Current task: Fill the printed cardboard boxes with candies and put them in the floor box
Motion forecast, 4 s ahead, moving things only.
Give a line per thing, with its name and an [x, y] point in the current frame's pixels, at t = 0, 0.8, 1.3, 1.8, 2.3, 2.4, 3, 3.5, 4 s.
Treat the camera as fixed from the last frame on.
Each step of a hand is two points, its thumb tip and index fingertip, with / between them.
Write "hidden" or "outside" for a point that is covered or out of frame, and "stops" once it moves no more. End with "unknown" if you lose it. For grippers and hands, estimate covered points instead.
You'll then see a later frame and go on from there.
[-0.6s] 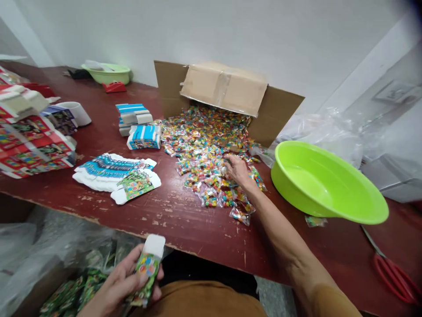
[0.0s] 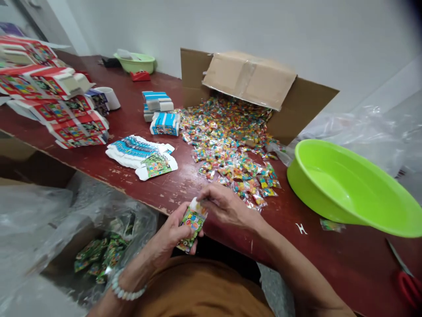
green printed candy box: [190, 229] [175, 234] [178, 236] [173, 234] [172, 239] [172, 241] [173, 238] [169, 241] [107, 248]
left hand: [199, 230]/[203, 211] [179, 208]/[193, 213] [180, 212]/[190, 206] [167, 202]/[185, 210] [177, 214]/[184, 210] [177, 214]/[183, 212] [171, 205]/[188, 204] [175, 211]/[184, 206] [110, 225]/[122, 218]
right hand: [203, 203]/[199, 204] [187, 214]/[185, 203] [184, 219]/[183, 209] [185, 214]/[182, 218] [179, 217]/[175, 217] [179, 218]/[173, 219] [174, 222]/[175, 221] [172, 226]/[172, 229] [174, 223]/[178, 200]

